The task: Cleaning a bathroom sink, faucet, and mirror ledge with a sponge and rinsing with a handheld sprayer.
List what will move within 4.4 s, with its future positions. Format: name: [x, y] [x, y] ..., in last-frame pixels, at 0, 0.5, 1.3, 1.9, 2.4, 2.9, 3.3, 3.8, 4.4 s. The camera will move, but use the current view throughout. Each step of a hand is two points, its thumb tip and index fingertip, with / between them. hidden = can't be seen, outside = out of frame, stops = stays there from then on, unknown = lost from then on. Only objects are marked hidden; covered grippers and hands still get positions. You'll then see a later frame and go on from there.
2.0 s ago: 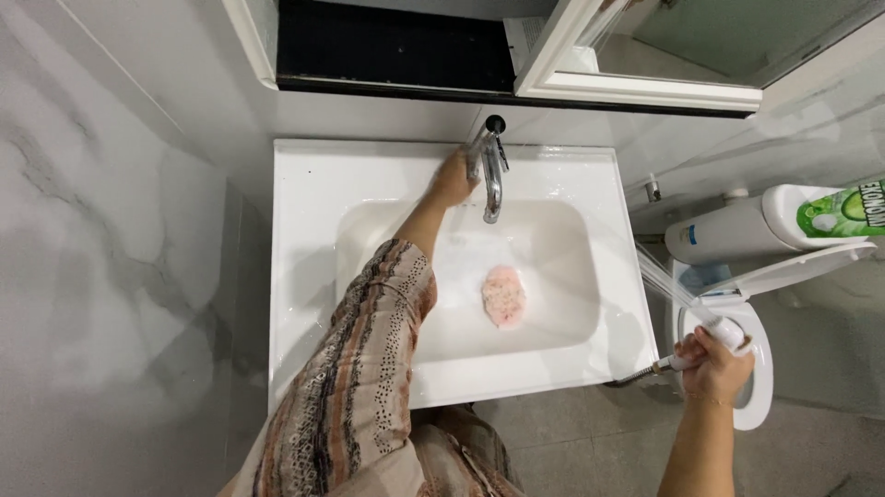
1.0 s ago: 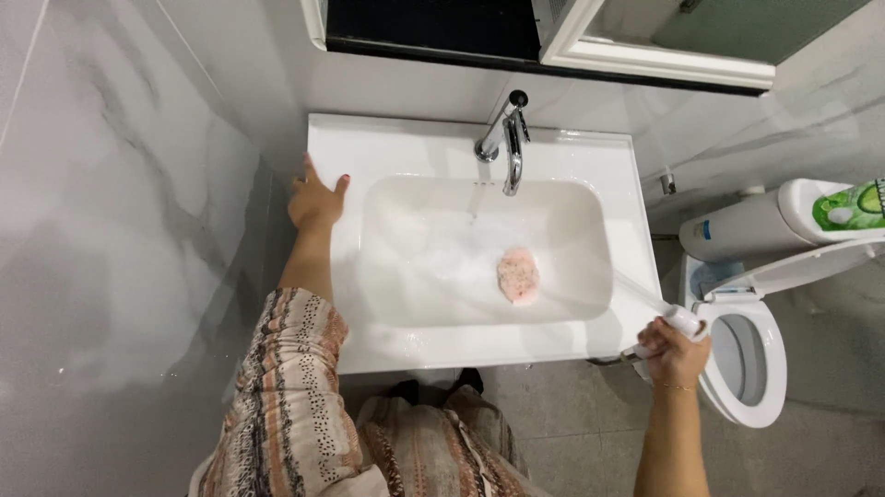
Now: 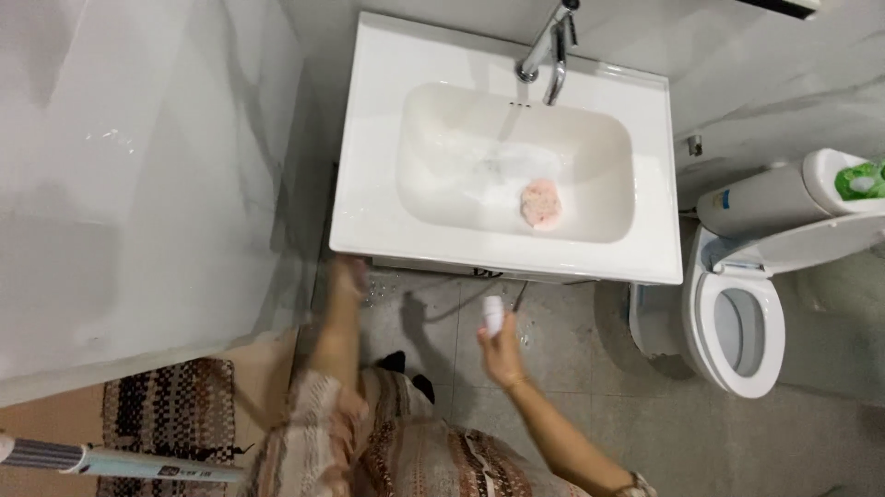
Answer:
white handheld sprayer: [494, 315] [344, 289] [347, 240] [351, 225] [339, 258] [369, 277] [373, 258] [468, 292] [600, 341]
left hand: [340, 242]/[354, 248] [329, 299]/[364, 283] [319, 217]/[345, 235] [313, 220]/[335, 217] [315, 250]/[346, 261] [341, 277]/[366, 273] [357, 264]/[386, 247] [397, 243]/[398, 247] [491, 277]/[484, 273]
right hand: [480, 327]/[489, 319] [336, 299]/[357, 287] [377, 269]/[385, 261] [376, 270]/[382, 261] [377, 268]/[384, 262] [364, 254]/[369, 250] [366, 268]/[370, 253] [450, 295]/[457, 292] [584, 334]/[591, 334]

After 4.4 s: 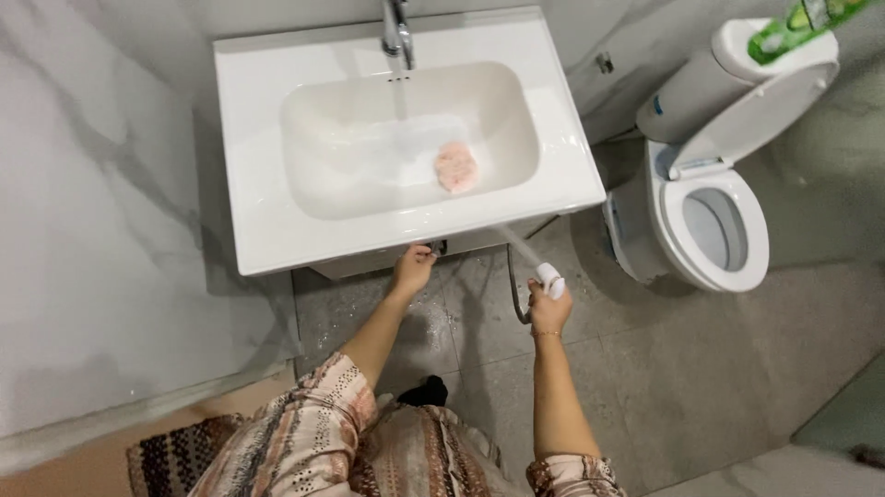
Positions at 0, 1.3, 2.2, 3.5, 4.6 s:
white handheld sprayer: [549, 282] [637, 338] [579, 327] [666, 252] [659, 50]
left hand: [436, 253]/[430, 251] [508, 224]/[510, 221] [380, 261]/[384, 265] [558, 192]/[545, 155] [604, 94]/[558, 72]
right hand: [532, 280]/[539, 279] [617, 332]/[623, 333] [566, 327]/[572, 322] [643, 250]/[652, 248] [642, 56]/[647, 52]

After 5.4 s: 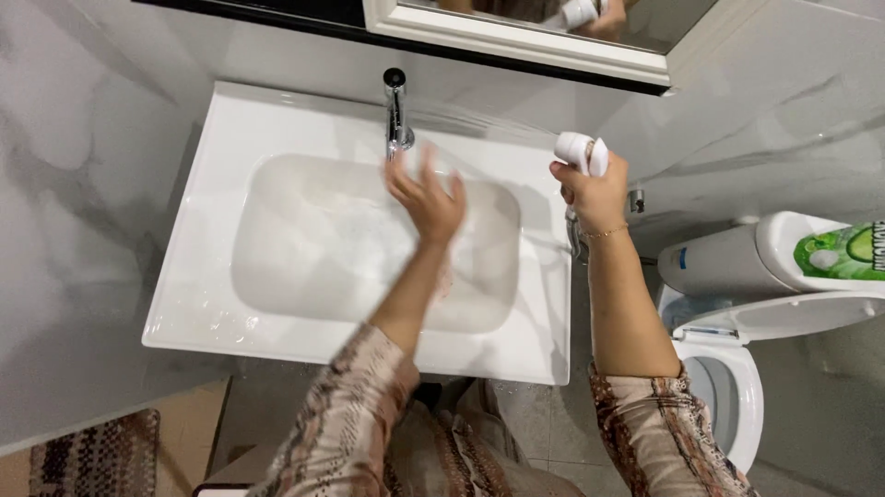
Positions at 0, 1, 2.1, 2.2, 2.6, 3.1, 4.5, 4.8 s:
white handheld sprayer: [581, 153] [588, 230] [559, 258] [557, 258] [559, 262] [531, 283] [540, 348] [609, 301]
left hand: [451, 170]/[422, 143] [444, 251]/[434, 234] [434, 239]/[399, 219] [436, 240]/[409, 219] [443, 250]/[410, 222] [408, 256]/[390, 252] [472, 319]/[450, 286] [536, 312]/[506, 275]
right hand: [552, 166]/[561, 161] [571, 239]/[576, 237] [541, 265]/[546, 254] [539, 264]/[546, 256] [540, 270]/[546, 260] [508, 294]/[514, 286] [524, 361]/[529, 348] [592, 306]/[597, 293]

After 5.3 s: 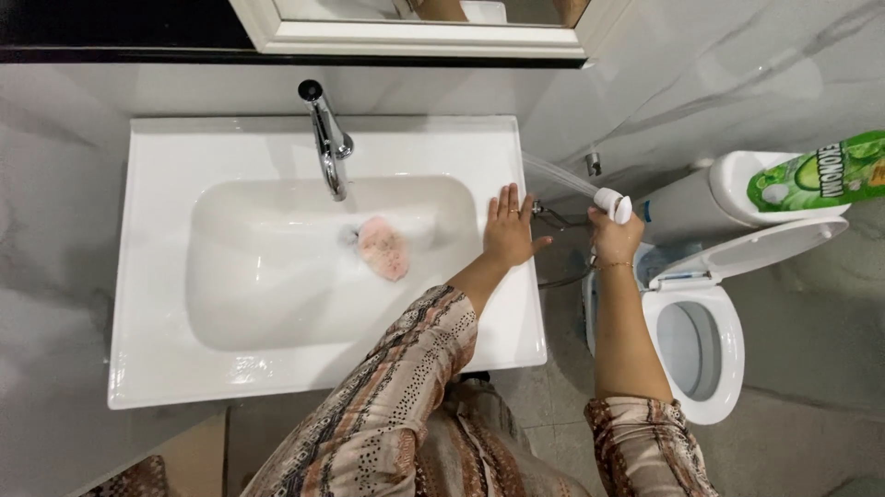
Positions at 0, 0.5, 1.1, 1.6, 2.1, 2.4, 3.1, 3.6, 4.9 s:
white handheld sprayer: [613, 206] [593, 178] [670, 167] [665, 232] [615, 313] [611, 350] [643, 293] [650, 308] [606, 359]
left hand: [553, 237]/[527, 191] [549, 209]/[521, 164] [546, 204]/[527, 163] [547, 208]/[527, 164] [525, 249]/[516, 222] [518, 288]/[511, 254] [510, 326]/[513, 288] [517, 365]/[519, 322] [533, 347]/[495, 307]
right hand: [590, 209]/[597, 205] [573, 184]/[578, 183] [642, 167]/[649, 168] [641, 233]/[650, 230] [596, 318]/[597, 312] [594, 359]/[592, 357] [627, 298]/[630, 298] [631, 309]/[633, 306] [593, 370]/[593, 363]

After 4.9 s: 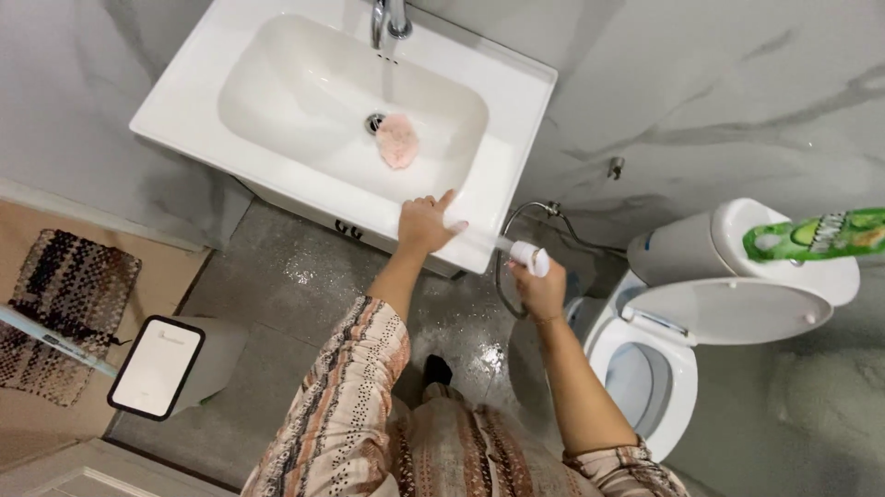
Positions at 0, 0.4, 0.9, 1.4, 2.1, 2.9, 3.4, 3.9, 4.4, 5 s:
white handheld sprayer: [528, 258] [492, 219] [370, 175] [372, 152] [414, 143] [551, 205] [469, 263] [399, 231] [525, 222] [548, 109]
left hand: [471, 230]/[455, 191] [429, 197]/[413, 181] [241, 115]/[195, 82] [259, 30]/outside outside [399, 170]/[410, 147] [279, 106]/[274, 84] [274, 129]/[260, 101] [389, 191]/[392, 175] [392, 190]/[386, 178]
right hand: [512, 264]/[516, 259] [468, 227]/[475, 225] [349, 178]/[356, 180] [350, 150]/[357, 153] [396, 139]/[401, 141] [534, 200]/[542, 200] [457, 261]/[462, 259] [385, 231]/[392, 228] [508, 218]/[516, 216] [528, 106]/[535, 106]

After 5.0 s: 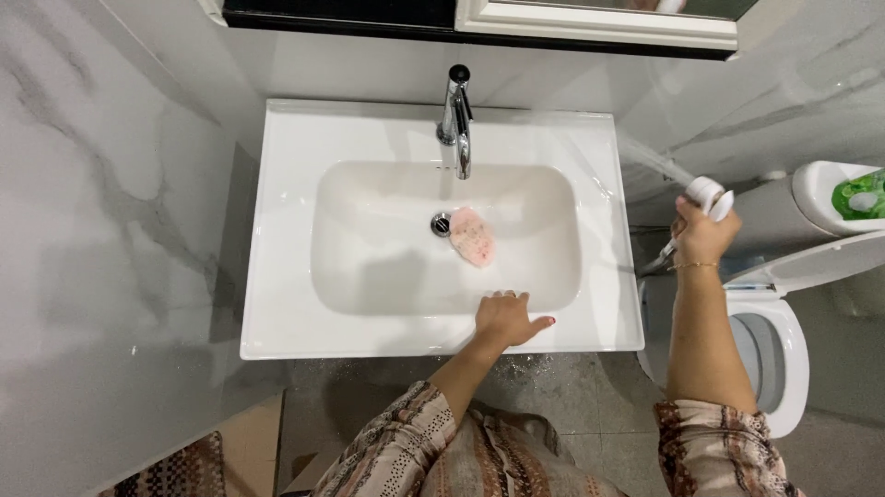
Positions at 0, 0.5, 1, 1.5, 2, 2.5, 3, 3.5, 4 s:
white handheld sprayer: [708, 199] [719, 157] [685, 154] [531, 139] [450, 70] [485, 55] [497, 70] [494, 113] [466, 115]
left hand: [553, 320]/[521, 297] [553, 319]/[518, 301] [554, 316]/[517, 304] [557, 316]/[521, 305] [557, 311]/[522, 297] [521, 233]/[499, 216] [443, 7]/outside outside [435, 46]/outside
right hand: [678, 198]/[688, 197] [696, 155]/[707, 152] [652, 153]/[664, 152] [504, 141]/[528, 144] [435, 73]/[457, 74] [455, 54]/[489, 68] [469, 72]/[501, 81] [471, 105]/[492, 107] [454, 106]/[468, 115]

